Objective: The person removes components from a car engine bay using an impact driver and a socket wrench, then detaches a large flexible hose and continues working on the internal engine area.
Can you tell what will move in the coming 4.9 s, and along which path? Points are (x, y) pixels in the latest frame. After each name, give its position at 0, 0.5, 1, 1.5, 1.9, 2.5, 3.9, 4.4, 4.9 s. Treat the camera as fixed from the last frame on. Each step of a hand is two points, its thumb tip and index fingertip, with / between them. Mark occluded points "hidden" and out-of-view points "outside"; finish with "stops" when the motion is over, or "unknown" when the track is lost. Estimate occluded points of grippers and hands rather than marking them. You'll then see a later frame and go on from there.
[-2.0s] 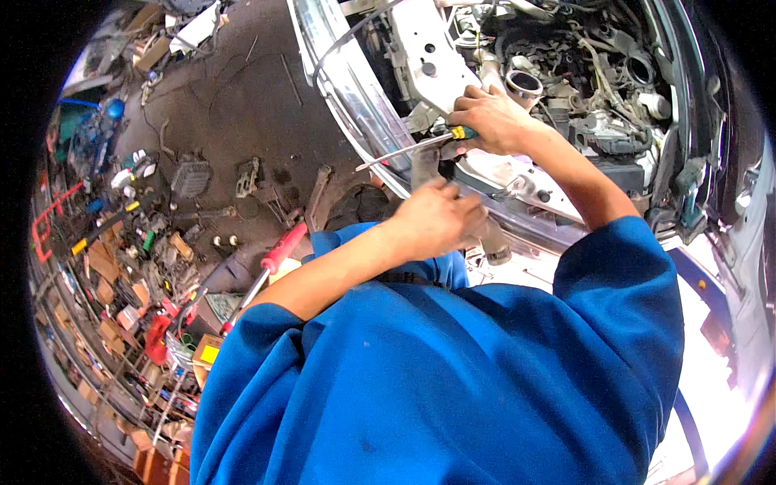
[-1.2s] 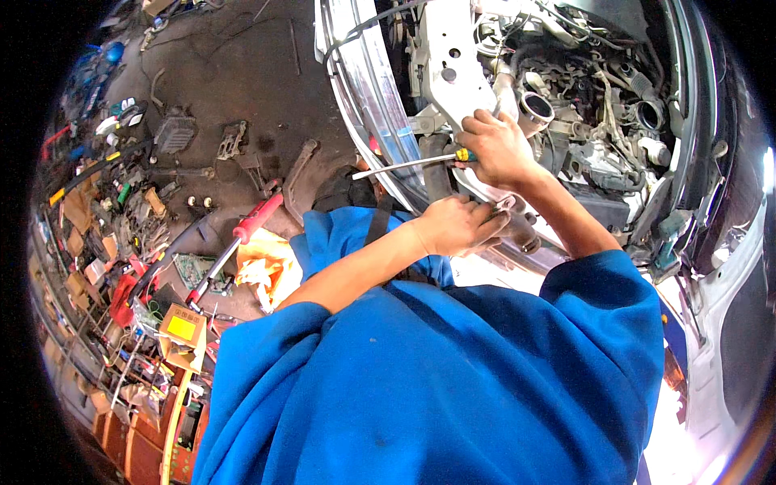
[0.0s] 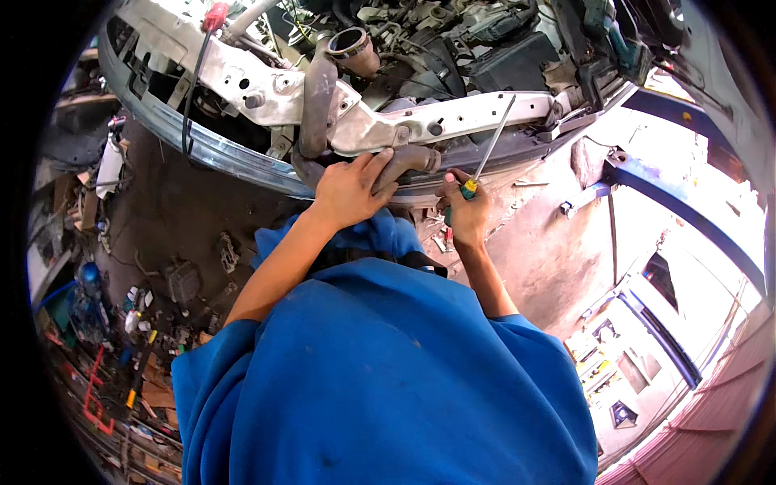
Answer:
screwdriver with green and yellow handle: (483, 164) (379, 144) (372, 129) (373, 131) (397, 124) (363, 118) (343, 126) (340, 142) (321, 151)
black rubber hose: (358, 177) (331, 194) (333, 186) (339, 186) (347, 192) (345, 211) (336, 210) (333, 222) (333, 220)
left hand: (391, 190)/(391, 151) (357, 212)/(352, 173) (351, 195)/(346, 169) (369, 193)/(356, 166) (362, 191)/(355, 172) (357, 203)/(342, 177) (337, 192)/(337, 170) (329, 197)/(336, 179) (323, 195)/(328, 178)
right hand: (447, 173)/(449, 171) (387, 167)/(402, 166) (370, 153)/(388, 152) (378, 167)/(379, 149) (392, 154)/(399, 146) (341, 164)/(375, 119) (331, 180)/(346, 151) (324, 189)/(335, 164) (320, 186)/(347, 167)

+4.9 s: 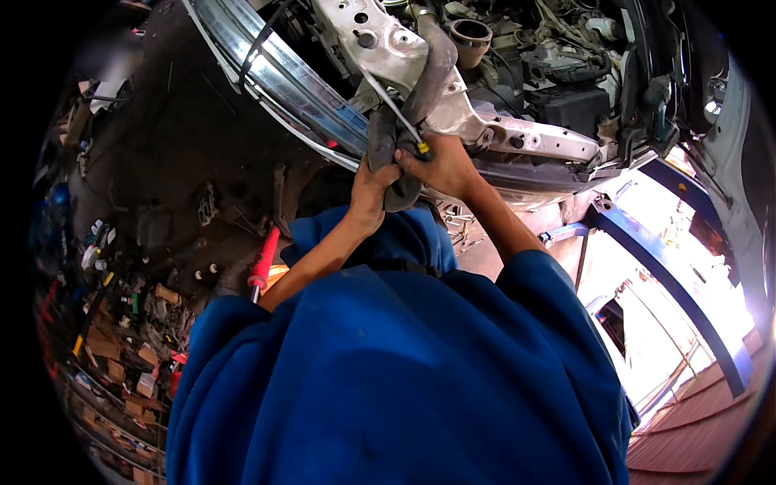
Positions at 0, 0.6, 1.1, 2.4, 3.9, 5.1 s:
screwdriver with green and yellow handle: (405, 122) (419, 134) (402, 133) hidden (445, 133) (476, 134)
black rubber hose: (395, 196) (402, 180) (409, 174) (428, 174) (421, 162) (416, 176)
left hand: (395, 167)/(400, 152) (403, 167)/(394, 150) (397, 171)/(386, 153) (412, 162)/(388, 153) (416, 145)/(410, 157) (376, 128)/(378, 135)
right hand: (398, 157)/(421, 148) (410, 156)/(423, 144) (409, 153)/(415, 144) (483, 179)/(451, 146) (422, 160)/(441, 163) (464, 153)/(468, 155)

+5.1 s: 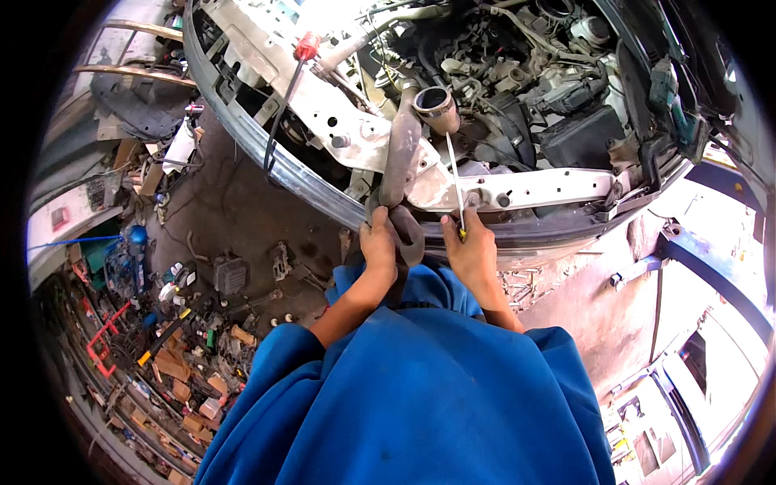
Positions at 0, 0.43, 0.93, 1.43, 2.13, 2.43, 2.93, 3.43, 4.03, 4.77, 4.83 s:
screwdriver with green and yellow handle: (460, 200) (507, 165) (540, 194) (539, 205) (539, 203) (537, 202) (536, 197) (532, 189) (530, 185) hidden hidden
corded work light with red handle: (310, 39) (310, 39) (310, 39) (310, 39) (310, 39) (301, 31) (393, 56) (382, 76) (370, 29) (396, 25) (381, 29)
left hand: (379, 207)/(387, 211) (356, 165)/(352, 168) (405, 79)/(416, 70) (373, 79)/(372, 77) (341, 45)/(328, 37) (306, 54)/(287, 48) (386, 76)/(386, 59) (362, 89)/(359, 77) (364, 39)/(341, 17) (378, 29)/(379, 20) (366, 29)/(365, 23)
right hand: (448, 221)/(458, 221) (496, 184)/(505, 178) (508, 202)/(500, 194) (503, 205)/(497, 196) (508, 202)/(501, 194) (508, 204)/(501, 194) (508, 203)/(501, 193) (504, 198)/(499, 189) (506, 193)/(499, 187) (480, 86)/(473, 74) (464, 77)/(454, 66)

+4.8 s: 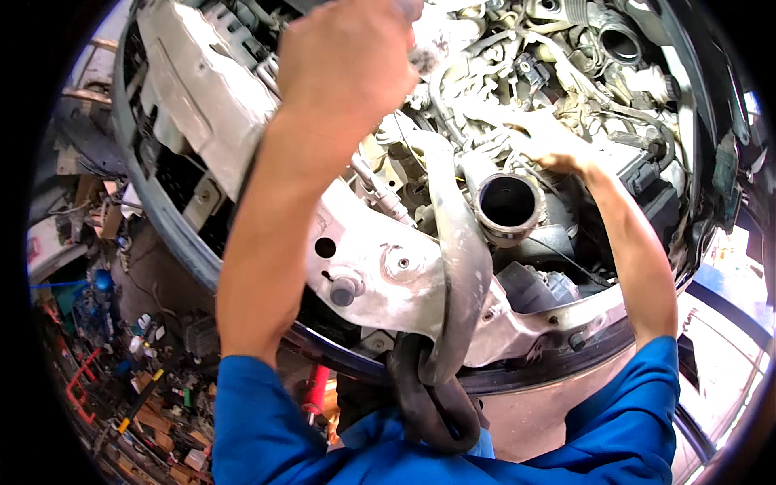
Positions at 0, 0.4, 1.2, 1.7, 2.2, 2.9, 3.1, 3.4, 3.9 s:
corded work light with red handle: (422, 46) (377, 28) (392, 41) (345, 90) (241, 89) (333, 103) (368, 129) (360, 132) (346, 94)
left hand: (387, 43)/(386, 30) (384, 23)/(376, 25) (375, 20)/(367, 16) (320, 42)/(310, 35) (208, 46)/(208, 37) (346, 41)/(344, 35) (371, 40)/(368, 30) (366, 59)/(364, 46) (346, 35)/(350, 32)
right hand: (510, 135)/(493, 115) (445, 78)/(447, 76) (455, 75)/(449, 70) (460, 91)/(455, 88) (460, 93)/(456, 87) (463, 88)/(466, 79) (460, 80)/(461, 72) (460, 83)/(461, 78) (451, 88)/(453, 83)

